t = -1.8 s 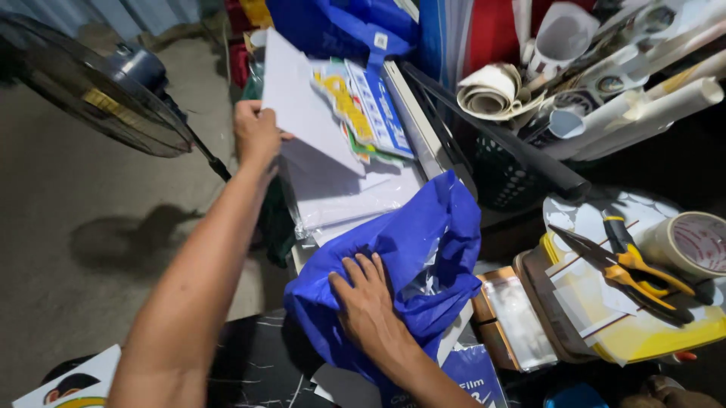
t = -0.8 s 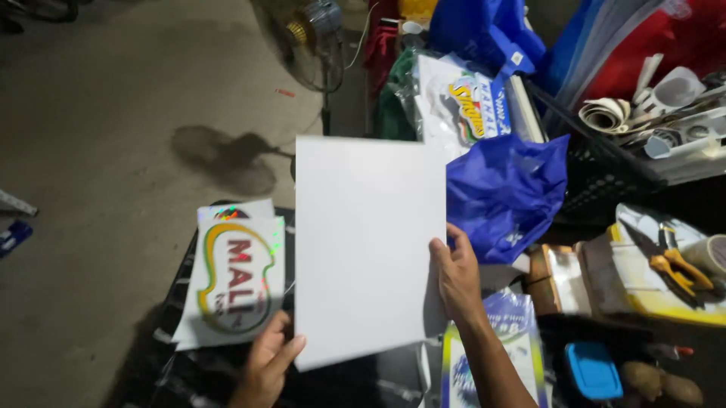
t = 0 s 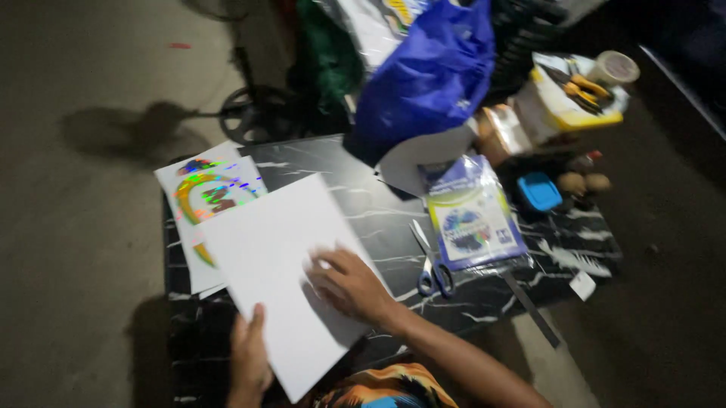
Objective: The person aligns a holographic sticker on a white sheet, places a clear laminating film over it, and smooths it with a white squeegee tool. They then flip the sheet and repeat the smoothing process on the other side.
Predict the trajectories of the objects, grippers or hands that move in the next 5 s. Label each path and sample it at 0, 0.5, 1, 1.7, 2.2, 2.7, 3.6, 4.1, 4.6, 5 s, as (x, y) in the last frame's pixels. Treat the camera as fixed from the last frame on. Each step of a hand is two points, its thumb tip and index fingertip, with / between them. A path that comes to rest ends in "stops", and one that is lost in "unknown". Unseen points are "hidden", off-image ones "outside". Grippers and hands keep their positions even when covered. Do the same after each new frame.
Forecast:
blank white board: (289, 278) (302, 289) (340, 282) (377, 275) (363, 289) (347, 281) (344, 290) stops
off-white wiping cloth: hidden hidden hidden (531, 248) (571, 217) (475, 238) (334, 273) (332, 240) (367, 244) (308, 330)
left hand: (257, 309)/(265, 300) (269, 311)/(266, 296) (298, 296)/(303, 288) (373, 335)/(385, 316) (355, 344)/(368, 327) (309, 285)/(307, 276) (302, 361)/(298, 333) (303, 363)/(293, 338) stops
right hand: (319, 294)/(310, 274) (517, 273)/(535, 267) (529, 237)/(532, 227) (531, 244)/(525, 249) (608, 223)/(610, 218) (519, 235)/(521, 217) (336, 309)/(328, 287) (326, 269)/(324, 246) (366, 270)/(359, 244) (321, 364)/(299, 338)

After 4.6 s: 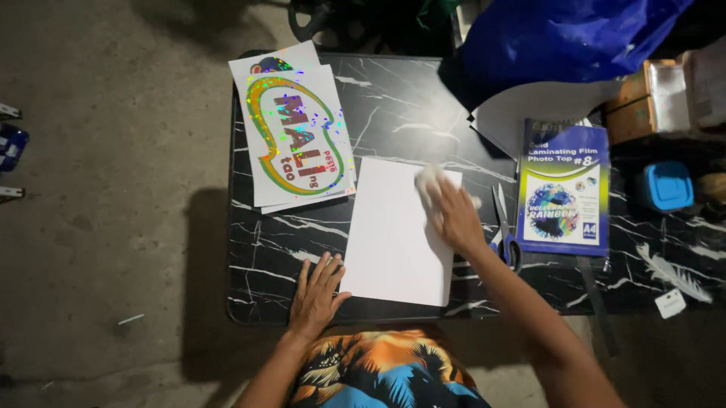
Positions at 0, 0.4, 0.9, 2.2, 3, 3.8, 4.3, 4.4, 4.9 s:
off-white wiping cloth: (432, 185) (355, 261) (402, 166) (476, 211) (559, 202) stops
holographic MALI sticker sheet: (297, 136) (297, 136) (297, 136) (297, 136) (294, 132) (286, 130) (258, 124) (298, 149) (399, 237)
left hand: (348, 293)/(342, 267) (347, 292)/(341, 267) (347, 293)/(342, 266) (346, 281)/(340, 262) (263, 181)/(259, 179) (235, 169)/(219, 168) (191, 188)/(181, 192) (224, 212)/(215, 216) (349, 287)/(340, 266)
right hand: (429, 214)/(429, 184) (367, 299)/(349, 270) (398, 208)/(397, 181) (497, 245)/(496, 236) (492, 233)/(496, 209) (417, 276)/(419, 250) (409, 259)/(415, 240) (411, 247)/(410, 232) (434, 251)/(444, 241)

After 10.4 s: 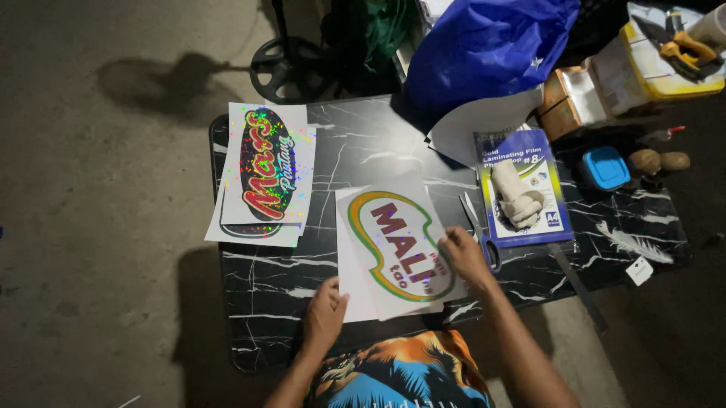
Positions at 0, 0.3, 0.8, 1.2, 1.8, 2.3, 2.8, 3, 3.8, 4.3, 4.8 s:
holographic MALI sticker sheet: (404, 246) (408, 248) (373, 243) (378, 243) (374, 243) (374, 245) (372, 245) (375, 244) (369, 248) stops
left hand: (348, 298)/(338, 283) (321, 253)/(316, 239) (336, 270)/(341, 270) (345, 278)/(351, 273) (344, 280)/(350, 275) (344, 281)/(348, 280) stops
right hand: (442, 241)/(440, 237) (450, 220)/(442, 213) (362, 279)/(361, 259) (354, 280)/(356, 270) (354, 284)/(355, 275) (353, 287)/(352, 280) stops

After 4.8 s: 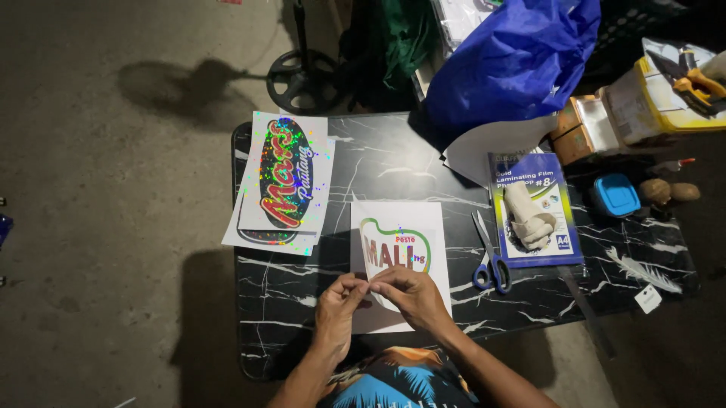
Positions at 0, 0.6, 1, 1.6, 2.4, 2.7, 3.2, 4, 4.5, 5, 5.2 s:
holographic MALI sticker sheet: (394, 256) (397, 254) (397, 254) (396, 258) (394, 258) (394, 258) (388, 253) (354, 262) (362, 264) (366, 265) (364, 269)
left hand: (364, 285)/(366, 285) (363, 286)/(367, 281) (361, 283)/(364, 282) (364, 285)/(367, 286) (365, 285)/(368, 286) (366, 286)/(369, 285) (361, 285)/(362, 282) (411, 283)/(407, 281) (411, 288)/(407, 288) (425, 273)/(413, 274) (412, 266)/(406, 268)
right hand: (375, 288)/(372, 287) (375, 292)/(373, 282) (374, 292)/(373, 280) (376, 293)/(373, 287) (377, 289)/(374, 286) (379, 287)/(377, 283) (383, 284)/(383, 282) (428, 277)/(425, 278) (429, 274)/(426, 268) (427, 278)/(420, 259) (429, 281)/(423, 258)

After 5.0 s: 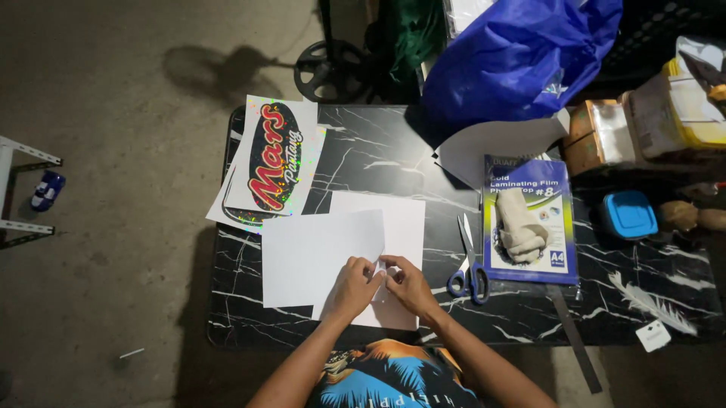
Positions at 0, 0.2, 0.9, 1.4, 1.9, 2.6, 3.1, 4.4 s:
holographic MALI sticker sheet: (323, 257) (323, 262) (322, 262) (322, 263) (317, 264) (311, 263) (305, 264) (354, 296)
left hand: (382, 273)/(371, 273) (374, 265)/(368, 266) (378, 260)/(369, 261) (362, 247)/(358, 251) (360, 253)/(358, 241) (357, 260)/(359, 232) (356, 260)/(357, 223) (335, 244)/(351, 246)
right hand: (385, 279)/(382, 258) (386, 282)/(384, 257) (383, 252)/(378, 235) (387, 253)/(385, 237) (388, 250)/(386, 235) (367, 274)/(362, 255) (372, 307)/(365, 286) (400, 265)/(410, 222)

